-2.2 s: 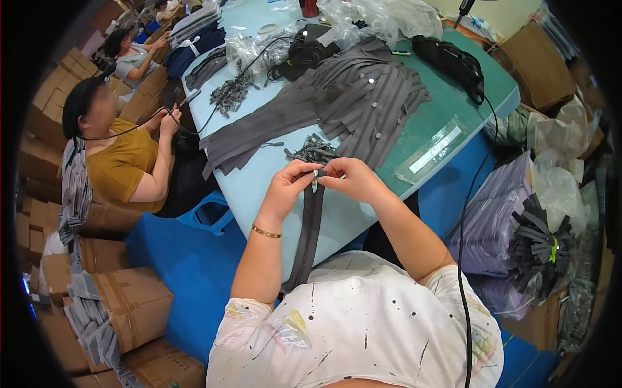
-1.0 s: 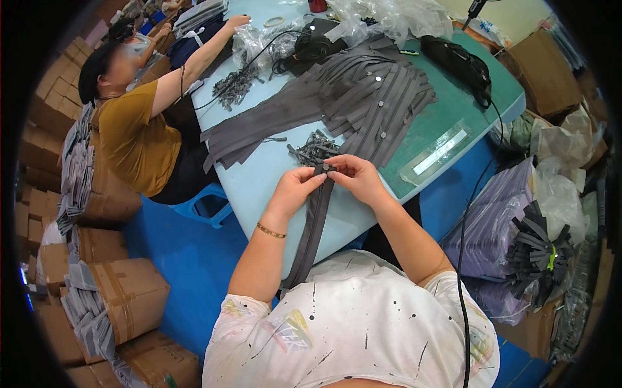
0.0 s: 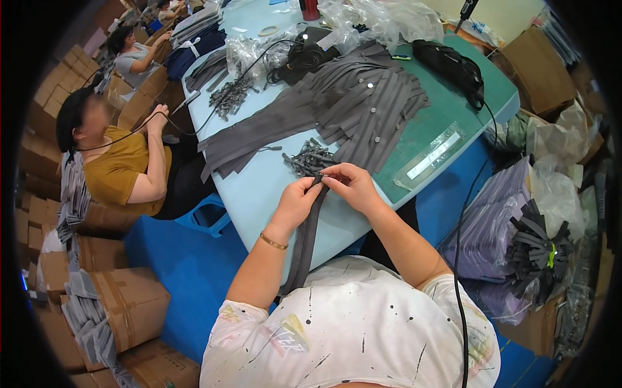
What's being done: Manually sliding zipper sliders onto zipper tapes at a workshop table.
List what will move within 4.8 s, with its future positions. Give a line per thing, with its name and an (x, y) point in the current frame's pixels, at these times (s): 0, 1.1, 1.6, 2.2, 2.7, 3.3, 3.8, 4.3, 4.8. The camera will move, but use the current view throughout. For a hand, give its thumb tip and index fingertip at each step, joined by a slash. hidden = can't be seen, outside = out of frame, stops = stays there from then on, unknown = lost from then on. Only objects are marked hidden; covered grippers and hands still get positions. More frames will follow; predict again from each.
gray zipper tape: (307, 236) (309, 237) (310, 235) (309, 237) (308, 237) (309, 238) (305, 237) (308, 234) (347, 173)
left hand: (321, 185)/(326, 187) (319, 179)/(323, 174) (323, 185)/(327, 187) (323, 184)/(325, 190) (322, 185)/(324, 186) (324, 187)/(323, 191) (322, 188)/(326, 192) (325, 185)/(330, 186) (340, 193)/(343, 196)
right hand: (326, 180)/(324, 173) (326, 185)/(332, 177) (330, 180)/(326, 169) (330, 181)/(325, 172) (329, 181)/(327, 175) (328, 184)/(327, 178) (326, 188)/(326, 181) (330, 182)/(329, 177) (376, 115)/(374, 116)

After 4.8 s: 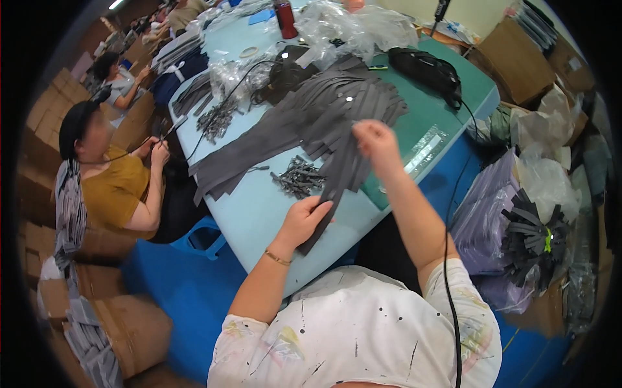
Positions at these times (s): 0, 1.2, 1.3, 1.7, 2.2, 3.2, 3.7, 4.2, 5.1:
bunch of gray zipper tapes: hidden (242, 152) (237, 158) (263, 250) (289, 241) (292, 249) (295, 249) (299, 262) (292, 253)
left hand: (329, 206)/(332, 209) (268, 177)/(243, 160) (251, 172)/(222, 156) (258, 223)/(266, 215) (274, 196)/(277, 194) (278, 200)/(281, 194) (290, 205)/(288, 205) (301, 222)/(304, 209) (291, 201)/(292, 199)
right hand: (357, 127)/(355, 129) (266, 139)/(268, 132) (250, 147)/(250, 141) (267, 200)/(250, 182) (285, 199)/(287, 189) (300, 201)/(302, 195) (299, 216)/(300, 202) (312, 206)/(309, 205) (320, 192)/(323, 184)

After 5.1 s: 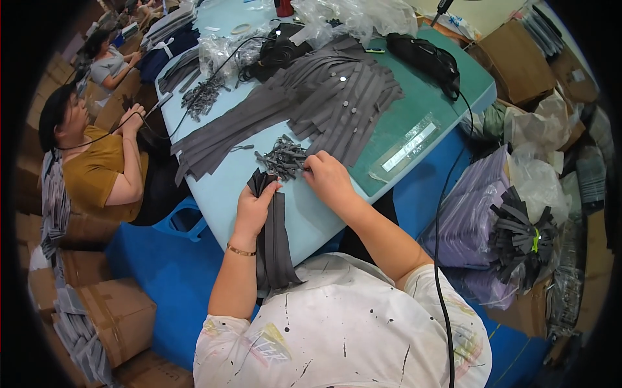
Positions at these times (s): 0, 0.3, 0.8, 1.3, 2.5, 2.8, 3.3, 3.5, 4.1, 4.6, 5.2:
small gray zipper slider: (303, 169) (304, 166) (292, 180) (285, 181) (281, 179) (286, 175) (282, 181) (282, 181) (289, 184) stops
gray zipper tape: hidden hidden hidden hidden (283, 234) (287, 232) (289, 234) (289, 234) (294, 236) stops
left hand: (274, 182)/(275, 179) (277, 181)/(278, 178) (285, 188)/(282, 180) (285, 189)/(283, 183) (274, 185)/(271, 179) (268, 180)/(266, 169) (275, 185)/(273, 174) (275, 185)/(274, 174) (282, 189)/(282, 180) (283, 187)/(281, 178) (285, 188)/(282, 185)
right hand: (305, 174)/(309, 165) (306, 173)/(306, 165) (301, 178)/(294, 173) (297, 183)/(288, 178) (285, 187)/(284, 174) (291, 178)/(291, 171) (287, 185)/(288, 186) (288, 184)/(290, 186) (292, 189)/(295, 188) (293, 184)/(294, 182) (296, 187)/(289, 175)

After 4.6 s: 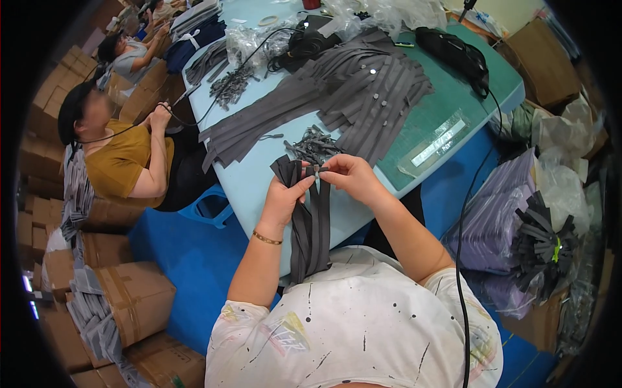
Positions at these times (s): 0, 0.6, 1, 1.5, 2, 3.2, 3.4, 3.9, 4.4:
gray zipper tape: (321, 223) (322, 225) (322, 226) (322, 225) (324, 225) (324, 226) (323, 225) (328, 201) (349, 155)
left hand: (312, 177)/(310, 168) (314, 178)/(311, 175) (316, 180)/(312, 177) (316, 178)/(313, 178) (320, 179)/(318, 184) (321, 181)/(319, 183) (323, 182)/(319, 179) (333, 191)/(331, 190) (331, 184)/(328, 175)
right hand: (322, 175)/(323, 172) (325, 178)/(318, 166) (325, 178)/(318, 166) (326, 177)/(319, 166) (326, 176)/(320, 166) (323, 180)/(323, 174) (324, 177)/(324, 172) (352, 134)/(349, 140) (360, 123)/(371, 134)

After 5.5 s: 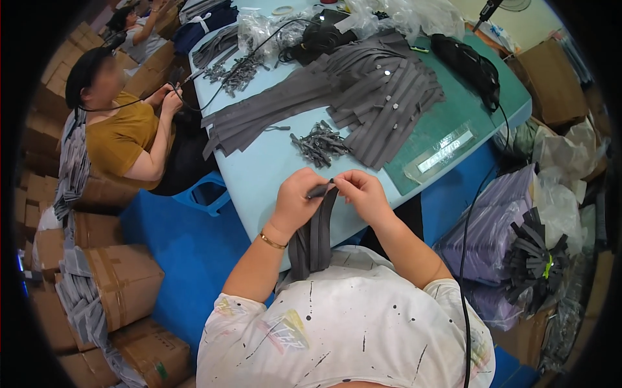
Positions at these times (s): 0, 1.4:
bunch of gray zipper tapes: (310, 235) (308, 220)
left hand: (330, 190)/(325, 179) (313, 170)/(311, 167)
right hand: (336, 181)/(334, 183) (359, 147)/(354, 141)

